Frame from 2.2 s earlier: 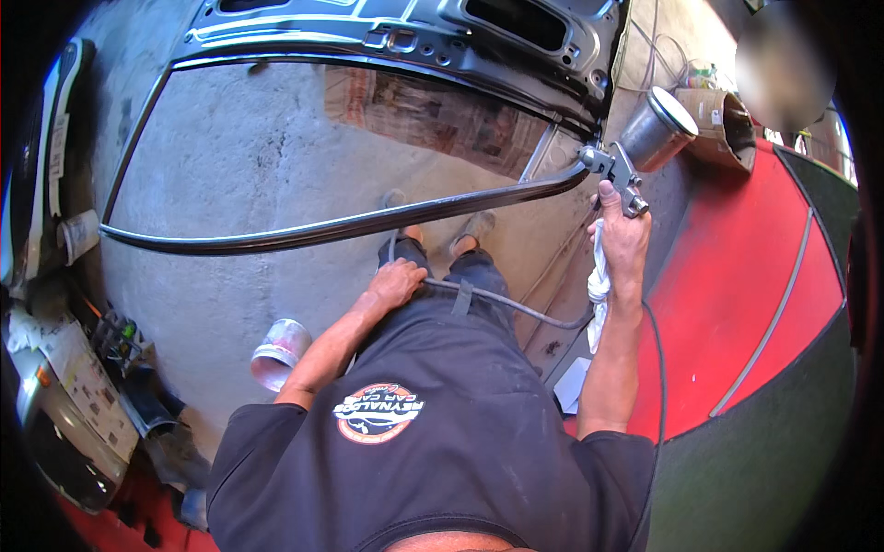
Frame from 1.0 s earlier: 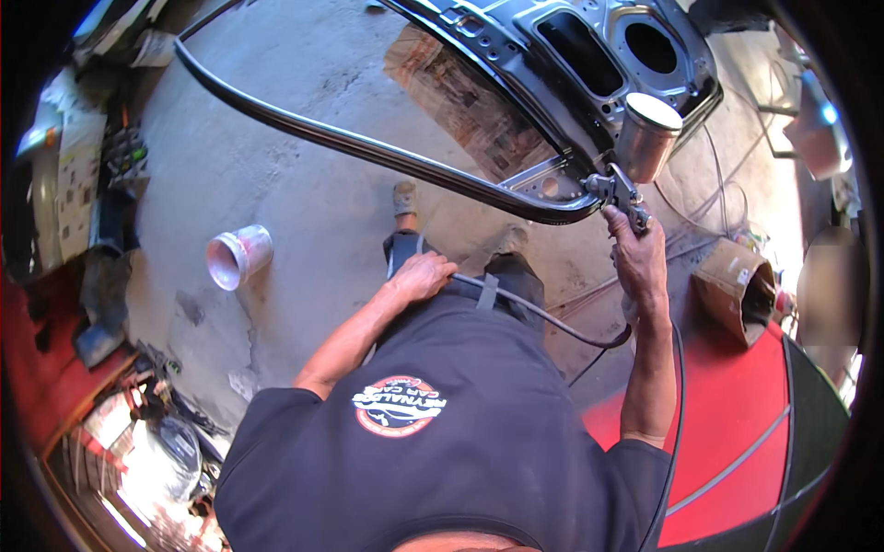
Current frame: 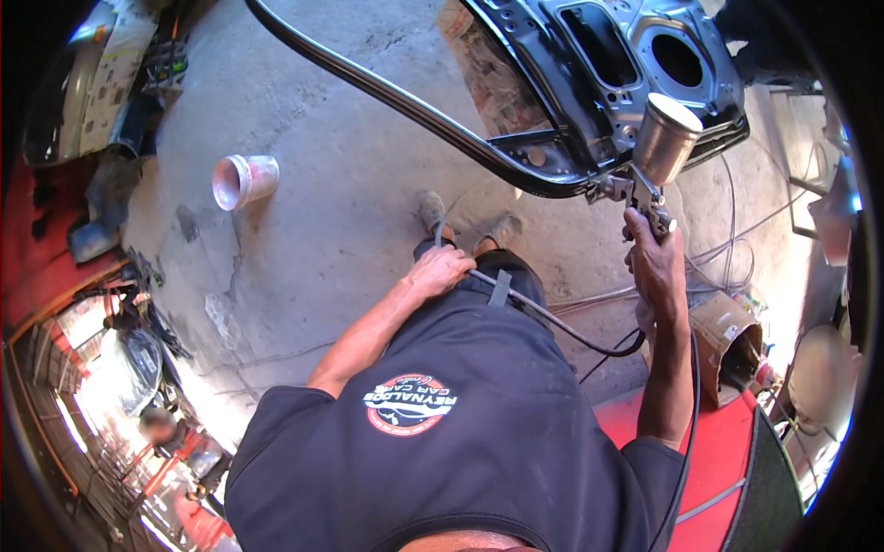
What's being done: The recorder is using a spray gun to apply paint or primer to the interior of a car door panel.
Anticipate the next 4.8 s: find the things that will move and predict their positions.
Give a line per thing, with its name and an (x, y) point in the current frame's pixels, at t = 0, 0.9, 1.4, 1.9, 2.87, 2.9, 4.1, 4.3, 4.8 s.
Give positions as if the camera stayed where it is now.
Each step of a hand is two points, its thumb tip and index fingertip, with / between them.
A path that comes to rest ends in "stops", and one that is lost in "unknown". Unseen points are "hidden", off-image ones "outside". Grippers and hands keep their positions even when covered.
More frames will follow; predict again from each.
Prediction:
silver spray gun with paint cup: (652, 167) (633, 139) (616, 112) (586, 84) (629, 60) (625, 55) (658, 121) (618, 118) (607, 242)
grey air hose: (539, 309) (551, 312) (605, 293) (622, 278) (645, 260) (645, 260) (506, 279) (480, 287) (460, 309)
left hand: (466, 277)/(468, 268) (476, 287)/(481, 277) (519, 302)/(521, 291) (549, 313)/(547, 303) (579, 298)/(578, 288) (579, 298)/(577, 289) (461, 287)/(449, 281) (435, 284)/(428, 278) (388, 246)/(395, 246)
right hand: (629, 210)/(631, 228) (624, 184)/(625, 202) (625, 165)/(619, 163) (607, 133)/(597, 132) (650, 125)/(650, 113) (644, 118)/(647, 109) (647, 169)/(643, 186) (602, 174)/(604, 180) (556, 259)/(560, 268)

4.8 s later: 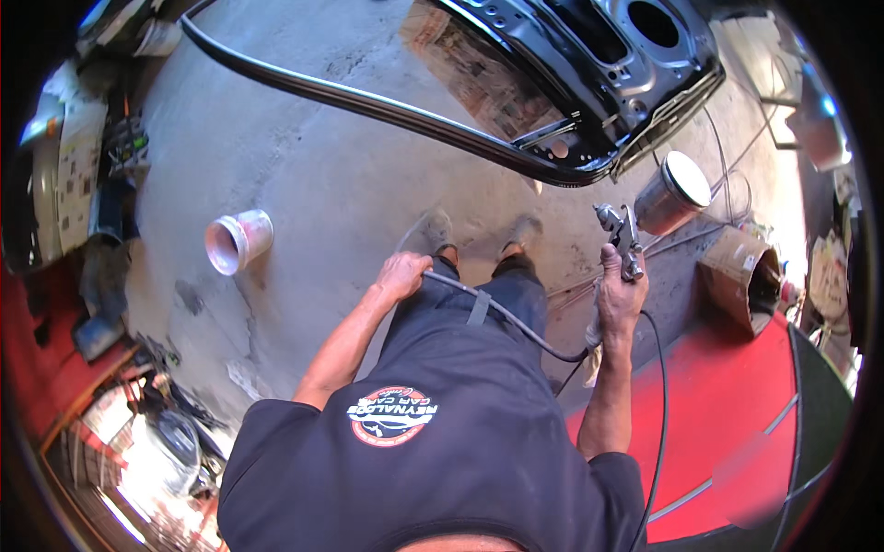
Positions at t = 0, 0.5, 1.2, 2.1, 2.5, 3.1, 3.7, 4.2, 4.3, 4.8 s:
silver spray gun with paint cup: (648, 218) (579, 194) (634, 231) (448, 112) (466, 154) (604, 232) (534, 119) (446, 82) (483, 94) (609, 162)
grey air hose: (508, 316) (477, 313) (462, 308) (396, 300) (385, 299) (427, 293) (442, 313) (422, 306) (415, 301) (399, 285)
left hand: (420, 273)/(426, 271) (391, 283)/(398, 279) (385, 260)/(392, 258) (344, 232)/(349, 233) (334, 225)/(339, 228) (354, 239)/(366, 237) (372, 260)/(381, 257) (356, 251)/(365, 250) (353, 247)/(363, 246) (344, 211)/(357, 216)
right hand: (607, 246)/(609, 253) (531, 245)/(546, 248) (586, 244)/(592, 259) (392, 164)/(414, 176) (399, 198)/(417, 210) (545, 234)/(563, 250) (510, 146)/(516, 180) (413, 126)/(427, 150) (438, 138)/(453, 161) (550, 164)/(551, 198)

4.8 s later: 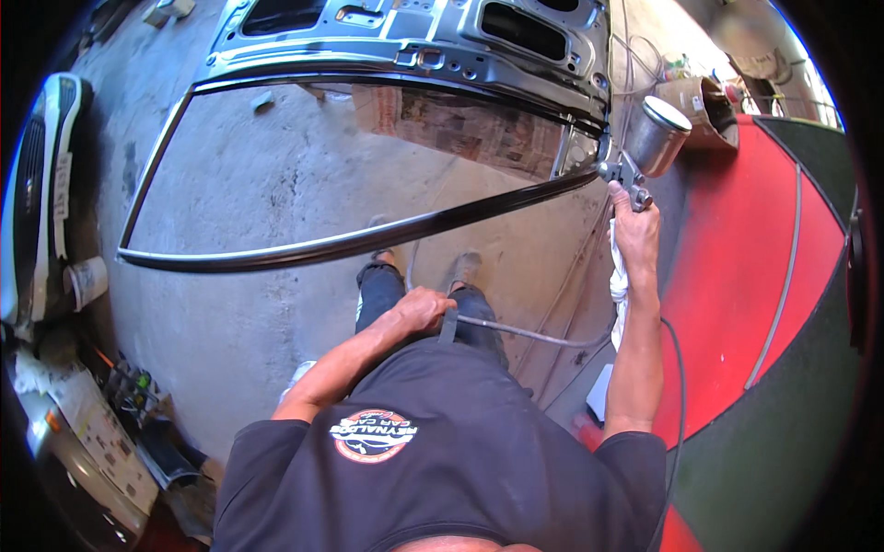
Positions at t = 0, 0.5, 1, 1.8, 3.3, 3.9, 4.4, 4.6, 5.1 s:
silver spray gun with paint cup: (644, 155) (648, 146) (640, 120) (611, 158) (389, 41) (239, 36) (216, 51) (260, 41) (410, 50)
grey air hose: (528, 333) (501, 326) (505, 324) (495, 357) (463, 311) (467, 270) (468, 269) (475, 290) (466, 332)
left hand: (436, 314)/(449, 309) (417, 315)/(428, 311) (421, 315)/(433, 313) (412, 317)/(418, 317) (392, 311)/(403, 307) (398, 311)/(407, 303) (399, 311)/(407, 304) (396, 315)/(407, 309) (388, 319)/(398, 317)
right hand: (613, 181)/(617, 201) (608, 165)/(620, 176) (604, 142)/(623, 155) (572, 187)/(589, 208) (364, 86)/(385, 101) (227, 82)/(253, 84) (209, 98)/(233, 92) (248, 90)/(275, 85) (377, 96)/(402, 104)

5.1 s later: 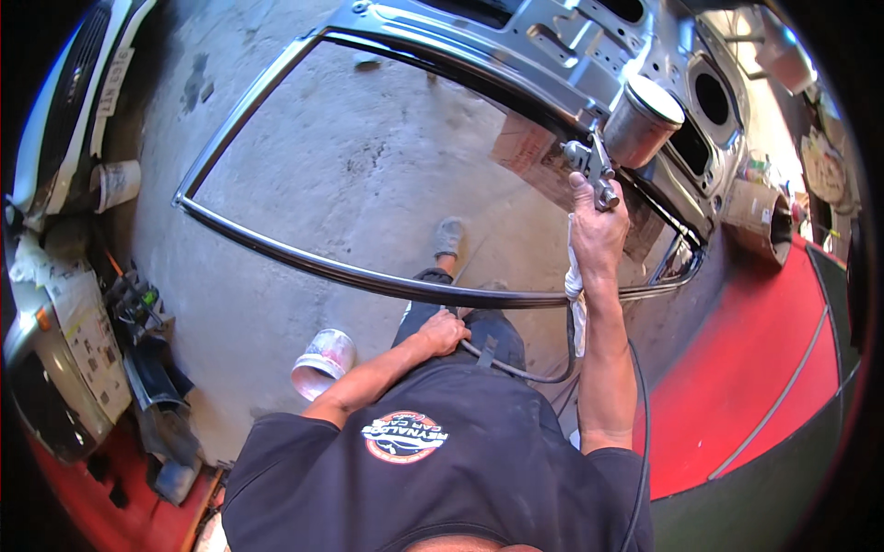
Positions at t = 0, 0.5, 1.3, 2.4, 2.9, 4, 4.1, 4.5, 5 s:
silver spray gun with paint cup: (622, 142) (692, 234) (734, 304) (753, 285) (757, 276) (694, 198) (682, 185) (589, 79) outside
grey air hose: (525, 374) (521, 384) (535, 375) (568, 356) (578, 351) (519, 356) (513, 353) (510, 349) (510, 316)
left hand: (457, 340)/(466, 339) (452, 340)/(462, 340) (458, 334)/(470, 334) (486, 339)/(491, 337) (493, 336)/(498, 332) (429, 322)/(442, 317) (425, 322)/(438, 317) stops
right hand: (576, 173)/(587, 184) (650, 244)/(653, 251) (700, 298)/(696, 307) (726, 287)/(714, 292) (733, 277)/(726, 281) (653, 212)/(651, 224) (639, 203)/(635, 217) (545, 108)/(547, 140) (376, 23)/(406, 43)

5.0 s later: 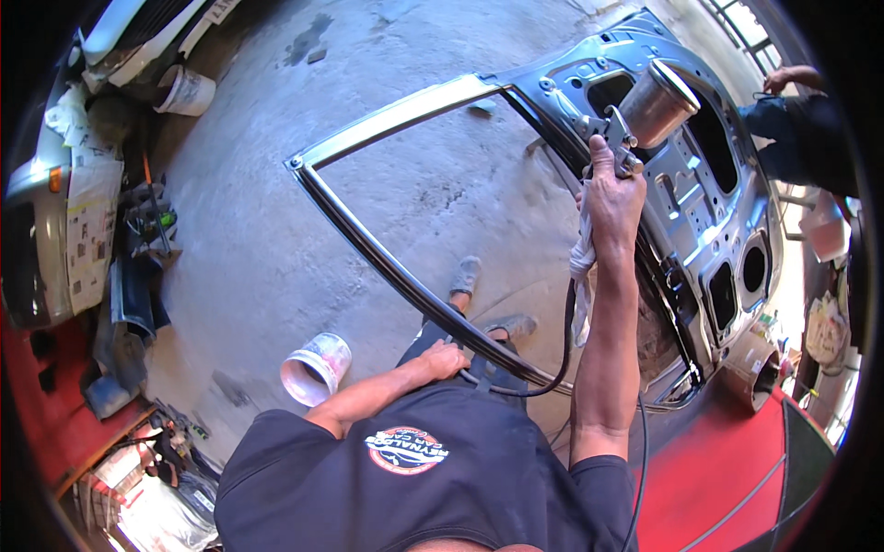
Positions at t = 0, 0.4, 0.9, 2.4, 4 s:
silver spray gun with paint cup: (639, 121) (614, 93) (596, 74) (418, 123) (479, 202)
grey air hose: (533, 393) (542, 387) (553, 382) (562, 373) (408, 369)
left hand: (457, 367)/(464, 369) (460, 364)/(469, 364) (463, 369)/(473, 369) (480, 392)/(490, 382) (334, 341)/(340, 336)
right hand: (596, 138)/(599, 163) (577, 118)/(581, 148) (562, 106)/(571, 129) (416, 187)/(431, 190) (394, 255)/(424, 242)

